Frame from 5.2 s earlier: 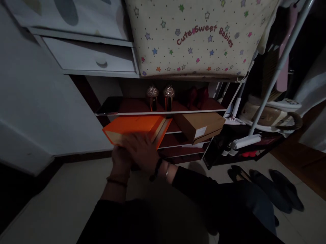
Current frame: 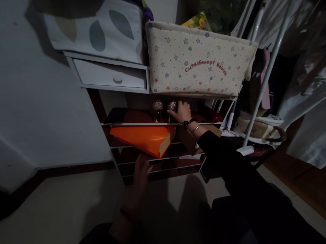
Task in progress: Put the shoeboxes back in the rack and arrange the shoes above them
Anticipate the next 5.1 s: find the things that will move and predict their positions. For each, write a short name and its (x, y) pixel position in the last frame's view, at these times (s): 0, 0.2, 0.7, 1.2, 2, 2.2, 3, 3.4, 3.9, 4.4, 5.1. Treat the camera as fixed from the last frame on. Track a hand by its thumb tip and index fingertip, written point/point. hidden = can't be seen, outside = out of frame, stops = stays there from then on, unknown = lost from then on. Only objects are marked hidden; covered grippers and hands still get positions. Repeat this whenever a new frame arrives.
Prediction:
glittery high-heeled shoe: (157, 108) (157, 108) (138, 108) (133, 114) stops
left hand: (148, 159)/(143, 154) (147, 159)/(141, 155) (147, 159)/(141, 154) (145, 160)/(140, 155) (153, 159)/(150, 155) (154, 158)/(151, 155) (158, 159)/(154, 156) (159, 158)/(155, 156) (162, 158)/(156, 156) (171, 160)/(165, 157) (187, 173)/(185, 170)
right hand: (170, 110)/(178, 103) (164, 112)/(170, 101) (145, 118)/(143, 102) (171, 115)/(168, 104) (174, 119)/(166, 105) (176, 120)/(170, 107) (187, 130)/(186, 119) (174, 119)/(183, 108) (178, 127)/(185, 111) (182, 167)/(178, 160) (185, 177)/(181, 179)

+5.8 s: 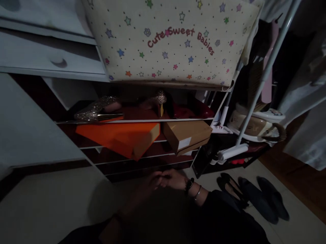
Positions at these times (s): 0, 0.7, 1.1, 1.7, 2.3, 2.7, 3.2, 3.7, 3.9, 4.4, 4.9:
left hand: (163, 178)/(162, 175) (159, 179)/(158, 177) (158, 180)/(158, 179) (160, 182)/(160, 180) (151, 148)/(151, 160) (125, 132)/(136, 164) (128, 130)/(136, 161) (131, 131)/(135, 162) (151, 142)/(142, 161) (162, 160)/(151, 175) (167, 155)/(166, 163)
right hand: (159, 181)/(158, 185) (160, 182)/(163, 183) (168, 188)/(173, 186) (172, 187)/(175, 183) (161, 150)/(166, 158) (195, 128)/(184, 154) (196, 128)/(181, 154) (194, 127)/(183, 152) (177, 143)/(179, 156) (167, 171)/(176, 174) (205, 140)/(205, 144)

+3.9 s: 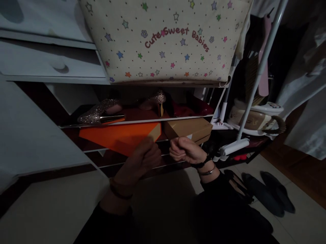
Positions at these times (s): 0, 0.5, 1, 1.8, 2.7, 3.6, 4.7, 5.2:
brown cardboard shoebox: (188, 131) (188, 131) (188, 131) (189, 136) (196, 161) (196, 155) hidden hidden
left hand: (154, 138)/(147, 158) (165, 157)/(156, 172) (170, 153)/(169, 161) (164, 151)/(169, 152) (164, 155)/(174, 152) (173, 167)/(170, 151) (165, 159)/(167, 148) (159, 157)/(163, 152)
right hand: (179, 138)/(181, 152) (171, 166)/(180, 169) (206, 136)/(207, 140) (184, 159)/(185, 137) (197, 195)/(191, 191) (219, 174)/(211, 171) unknown

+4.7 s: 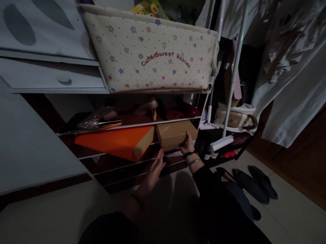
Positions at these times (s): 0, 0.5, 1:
left hand: (160, 157)/(162, 148) (155, 157)/(158, 152) (125, 164)/(131, 161)

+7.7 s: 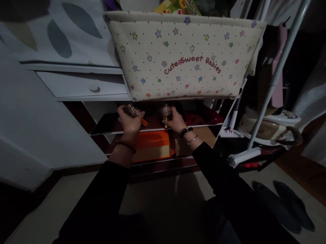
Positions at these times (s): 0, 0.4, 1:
right hand: (162, 121)/(166, 107) (157, 120)/(165, 104) (155, 124)/(162, 108)

